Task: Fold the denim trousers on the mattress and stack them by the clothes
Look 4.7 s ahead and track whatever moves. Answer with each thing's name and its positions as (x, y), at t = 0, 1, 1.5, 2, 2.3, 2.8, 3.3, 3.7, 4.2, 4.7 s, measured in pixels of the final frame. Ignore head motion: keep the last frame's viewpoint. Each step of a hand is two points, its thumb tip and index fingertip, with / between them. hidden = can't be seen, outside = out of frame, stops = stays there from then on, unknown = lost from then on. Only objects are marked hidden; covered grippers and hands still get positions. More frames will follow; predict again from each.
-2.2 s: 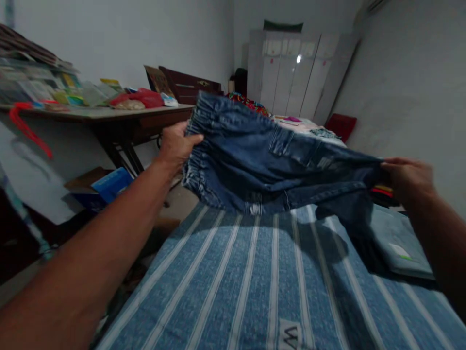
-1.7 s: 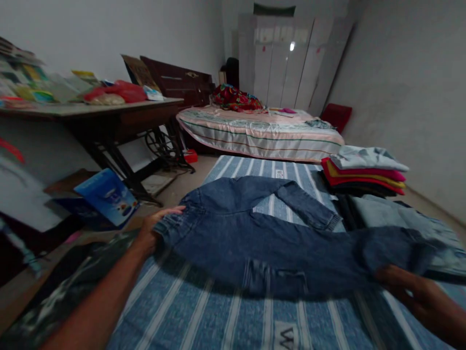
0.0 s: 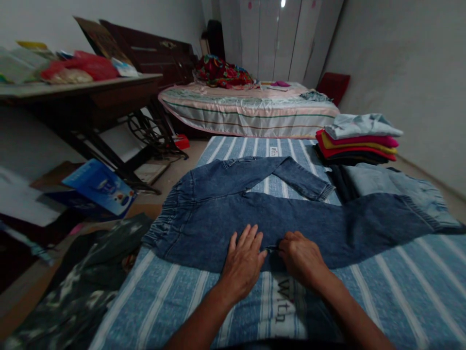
left hand: (264, 254)/(266, 236) (274, 267)/(280, 259) (273, 266)/(280, 257) (280, 270)/(285, 255) (284, 272)/(287, 255) (278, 274)/(288, 255) (280, 274)/(286, 255) (277, 302)/(282, 275) (275, 281)/(270, 255) (290, 283)/(286, 255)
right hand: (284, 250)/(284, 257) (283, 247)/(284, 252) (279, 243)/(280, 249) (280, 243)/(284, 245) (299, 233)/(295, 234) (283, 273)/(275, 248) (286, 275)/(288, 247) (288, 275)/(288, 246) unknown

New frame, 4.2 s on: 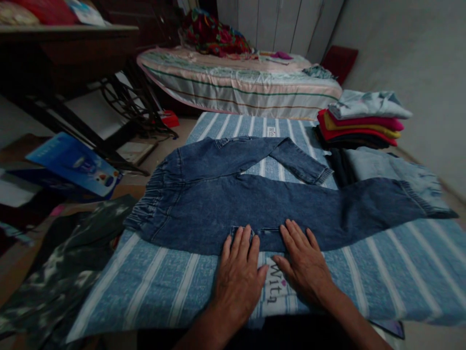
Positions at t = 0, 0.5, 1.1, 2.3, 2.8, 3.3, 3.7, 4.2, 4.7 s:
left hand: (266, 263)/(261, 238) (281, 265)/(278, 238) (283, 261)/(279, 237) (276, 262)/(278, 236) (275, 262)/(280, 236) (278, 266)/(283, 239) (276, 265)/(289, 248) (275, 261)/(286, 239) (274, 262)/(281, 235)

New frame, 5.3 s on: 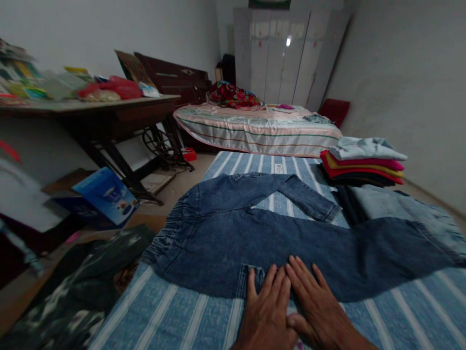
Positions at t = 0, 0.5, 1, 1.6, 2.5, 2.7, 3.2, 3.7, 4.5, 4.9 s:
left hand: (293, 319)/(292, 278) (301, 332)/(291, 278) (285, 305)/(292, 282) (288, 306)/(296, 285) (286, 305)/(302, 291) (285, 305)/(304, 293) (282, 302)/(297, 287) (285, 305)/(295, 286) (292, 312)/(288, 282) (291, 313)/(290, 275)
right hand: (286, 317)/(287, 270) (288, 317)/(288, 271) (286, 311)/(289, 269) (288, 308)/(294, 270) (281, 304)/(282, 270) (274, 310)/(276, 273) (276, 305)/(275, 274) (277, 307)/(278, 272) (294, 298)/(287, 275) (293, 304)/(288, 274)

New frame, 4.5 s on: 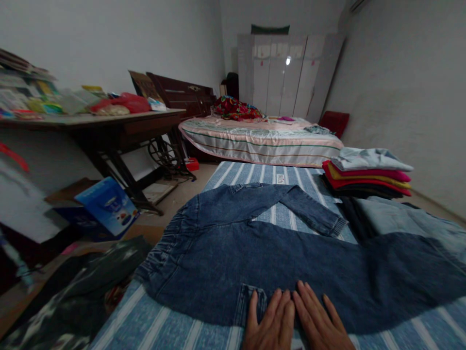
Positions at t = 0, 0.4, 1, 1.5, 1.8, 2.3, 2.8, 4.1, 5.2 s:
left hand: (298, 345)/(293, 306) (297, 347)/(295, 299) (283, 302)/(279, 272) (293, 284)/(283, 257) (297, 285)/(283, 257) (301, 278)/(285, 251) (304, 281)/(285, 251) (305, 285)/(285, 253) (304, 285)/(283, 254)
right hand: (301, 327)/(292, 298) (300, 334)/(293, 297) (292, 349)/(296, 298) (294, 347)/(298, 298) (295, 347)/(300, 297) (296, 337)/(305, 285) (297, 338)/(309, 286) (296, 346)/(309, 301) (288, 339)/(303, 297)

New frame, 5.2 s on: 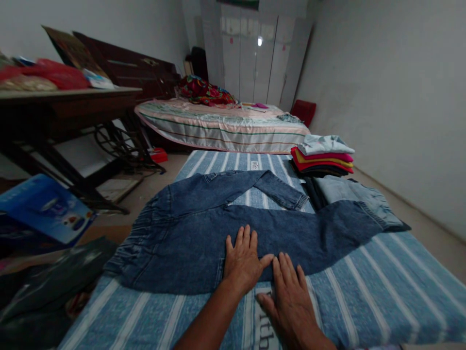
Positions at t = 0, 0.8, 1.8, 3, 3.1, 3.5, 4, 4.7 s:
dark blue denim cargo trousers: (240, 221) (240, 221) (240, 221) (240, 221) (240, 221) (240, 221) (236, 229) (231, 235)
left hand: (272, 253)/(256, 232) (274, 256)/(256, 234) (273, 255)/(256, 235) (270, 254)/(256, 235) (270, 254)/(256, 236) (265, 251)/(254, 236) (219, 216)/(225, 215) (216, 213)/(223, 209)
right hand: (260, 295)/(272, 262) (260, 301)/(276, 266) (265, 303)/(277, 268) (264, 300)/(273, 267) (263, 299)/(273, 267) (262, 298)/(273, 266) (242, 229)/(243, 222) (230, 214)/(230, 213)

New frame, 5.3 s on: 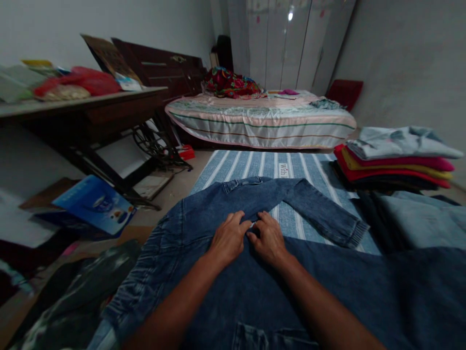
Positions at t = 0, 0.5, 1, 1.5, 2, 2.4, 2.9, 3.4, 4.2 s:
dark blue denim cargo trousers: (253, 258) (251, 259) (254, 250) (255, 249) (257, 249) (258, 249) (256, 255) (256, 258) (247, 259)
left hand: (241, 232)/(251, 226) (243, 229)/(246, 227) (247, 216)/(247, 219) (249, 214)/(247, 218) unknown
right hand: (250, 234)/(252, 229) (250, 234)/(252, 228) (254, 220)/(259, 220) (256, 219)/(259, 219) (256, 219)/(258, 218) (257, 219)/(259, 218) (257, 224)/(256, 223) (259, 227)/(254, 226) (252, 236)/(244, 234)

